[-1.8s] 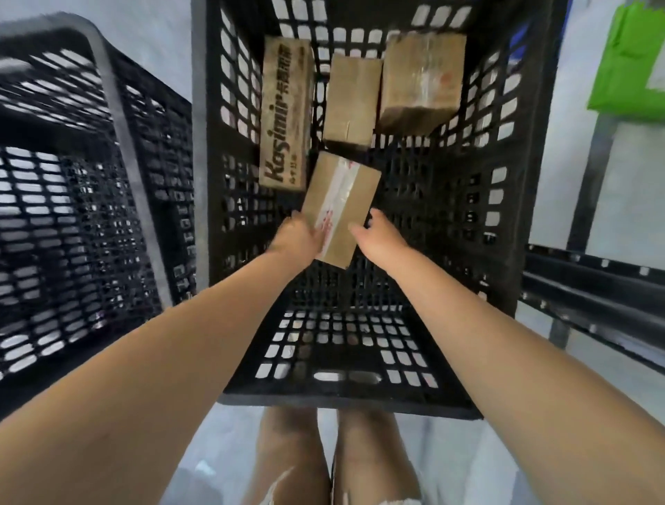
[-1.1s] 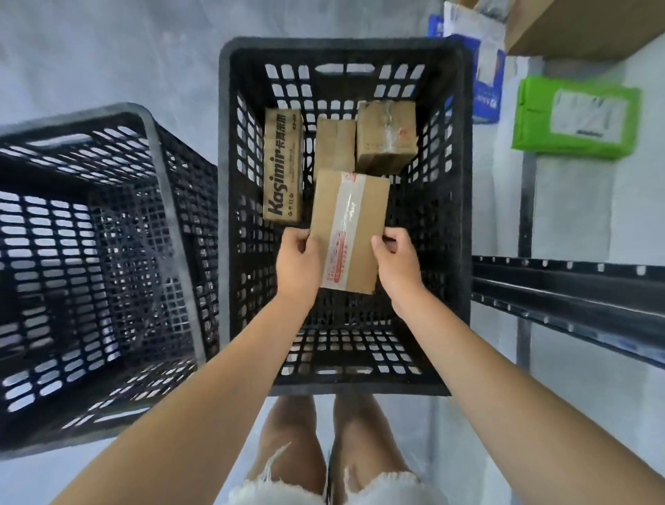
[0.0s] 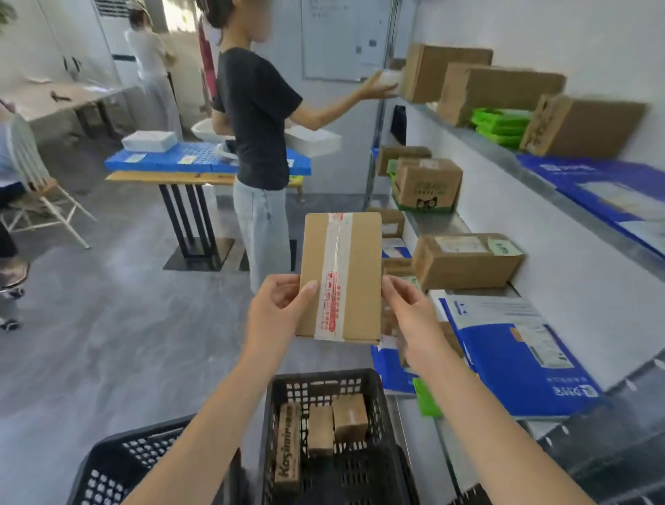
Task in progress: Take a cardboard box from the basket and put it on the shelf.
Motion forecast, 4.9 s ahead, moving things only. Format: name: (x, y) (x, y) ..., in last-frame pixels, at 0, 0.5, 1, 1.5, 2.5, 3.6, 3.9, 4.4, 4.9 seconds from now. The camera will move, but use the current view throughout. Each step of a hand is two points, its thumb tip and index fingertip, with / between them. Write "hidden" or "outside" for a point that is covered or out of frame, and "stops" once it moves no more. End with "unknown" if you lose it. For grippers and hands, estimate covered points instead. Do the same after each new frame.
cardboard box with white and red tape: (341, 277) (339, 252) (332, 259) (341, 238) (364, 251) (354, 296) (399, 333) (470, 426) hidden
left hand: (314, 283)/(303, 279) (314, 259)/(308, 246) (324, 248)/(321, 240) (306, 223)/(296, 211) (324, 231)/(318, 217) (307, 287)/(304, 274) (351, 317)/(349, 304) (400, 388)/(400, 363) outside
right hand: (381, 277)/(379, 274) (384, 240)/(368, 238) (359, 240)/(348, 241) (366, 236)/(374, 225) (400, 198)/(401, 177) (404, 296)/(407, 281) (452, 343)/(456, 325) (555, 468)/(559, 429) unknown

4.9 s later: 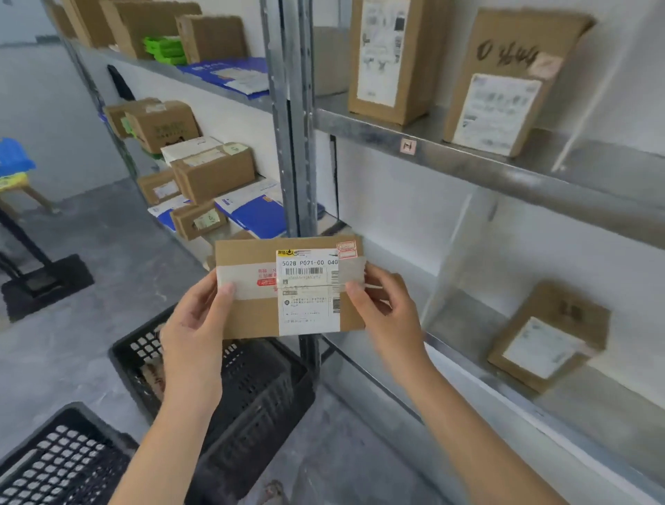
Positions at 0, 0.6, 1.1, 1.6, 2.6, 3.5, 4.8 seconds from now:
cardboard box with white and red tape: (291, 286) (628, 394) outside outside outside hidden hidden
left hand: (229, 281)/(226, 267) (541, 352)/(536, 329) outside (655, 432)/outside (605, 439)/(601, 421) (182, 300)/(179, 299) (161, 361)/(153, 364)
right hand: (349, 283)/(353, 262) outside outside outside (647, 480)/(626, 478) (237, 285)/(235, 269) (180, 351)/(183, 352)

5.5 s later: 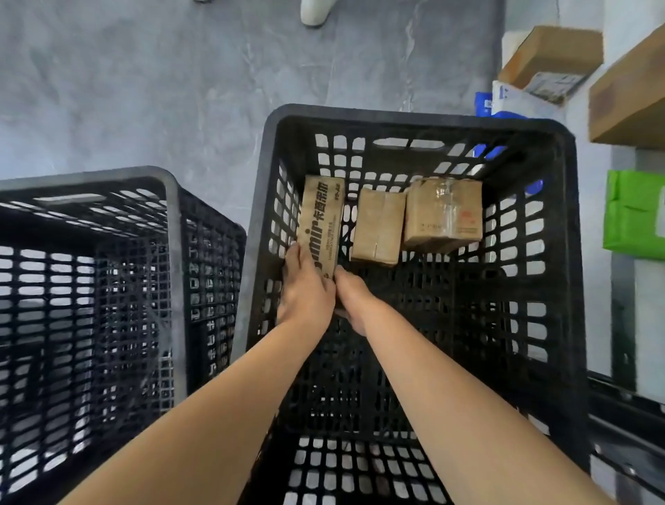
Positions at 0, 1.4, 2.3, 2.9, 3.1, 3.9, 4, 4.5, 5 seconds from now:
Kasimir cardboard box: (320, 229) (354, 308) hidden hidden hidden hidden hidden hidden hidden
left hand: (323, 275)/(300, 239) (329, 401)/(240, 227) unknown
right hand: (335, 266)/(319, 273) (341, 401)/(407, 309) unknown

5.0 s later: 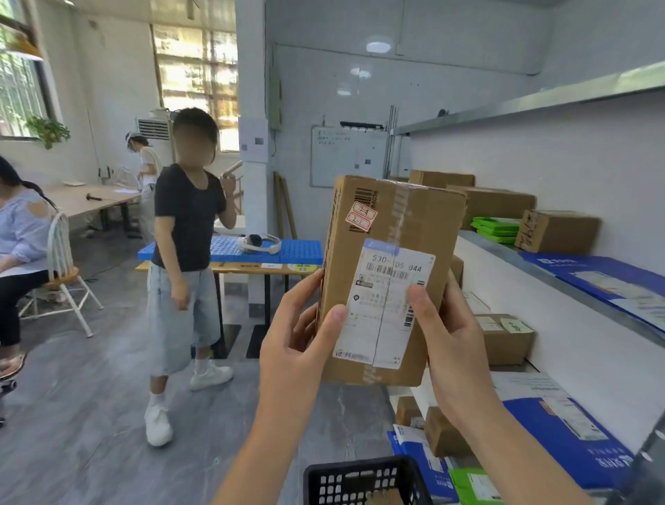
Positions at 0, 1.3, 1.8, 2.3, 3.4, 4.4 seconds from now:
Kasimir cardboard box: (390, 281) (636, 385) hidden hidden outside outside
left hand: (343, 314)/(327, 274) (584, 396)/(569, 353) unknown
right hand: (414, 293)/(416, 261) outside unknown

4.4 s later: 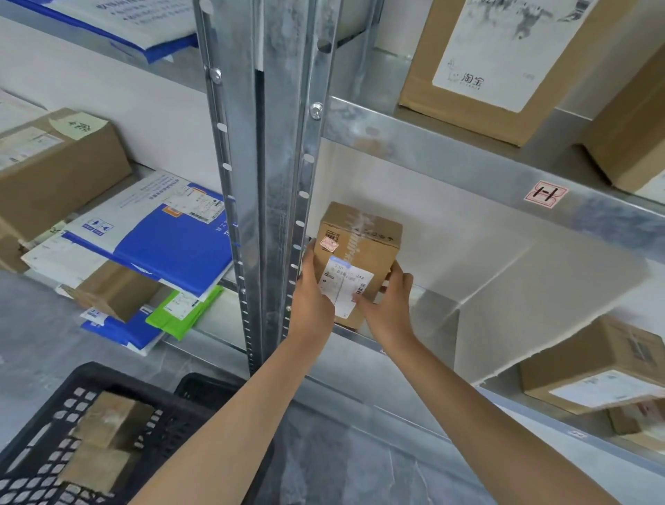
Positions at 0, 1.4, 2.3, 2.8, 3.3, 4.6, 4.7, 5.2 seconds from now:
Kasimir cardboard box: (351, 266) (334, 290) stops
small cardboard box with scribbled label: (97, 468) (97, 468) (97, 468) (97, 468) (97, 468) (97, 495) (81, 499) outside
left hand: (319, 294)/(313, 240) outside outside outside outside outside outside outside
right hand: (356, 294)/(383, 257) outside/(250, 440) outside/(19, 464) (55, 492)/(58, 460) (93, 472)/(95, 452) (120, 469)/(110, 472) (101, 474)/(95, 473) outside

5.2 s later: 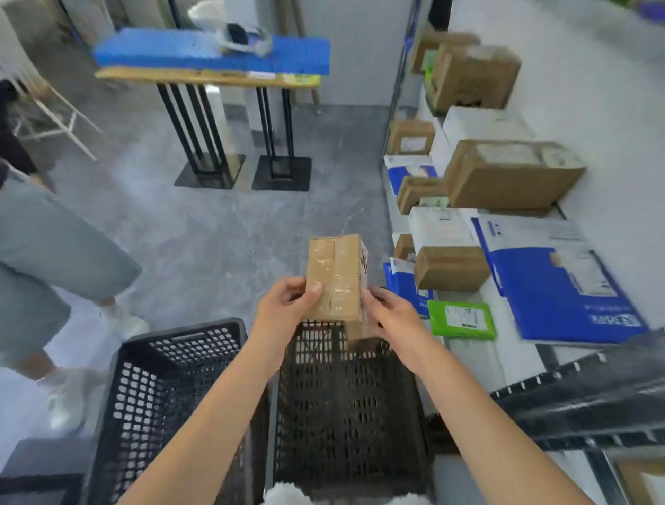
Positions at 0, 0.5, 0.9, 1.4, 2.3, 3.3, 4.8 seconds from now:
small cardboard box with scribbled label: (337, 277) (360, 198) (375, 183) (389, 184) (340, 135) (317, 135) hidden
left hand: (320, 287)/(315, 283) (337, 197)/(329, 193) (354, 163)/(331, 121) (341, 152)/(350, 163) (297, 129)/(293, 118) (269, 132)/(263, 114) unknown
right hand: (358, 288)/(365, 286) (383, 218)/(394, 203) (409, 194)/(413, 168) (410, 184)/(427, 175) (371, 102)/(379, 63) (332, 104)/(354, 82) unknown

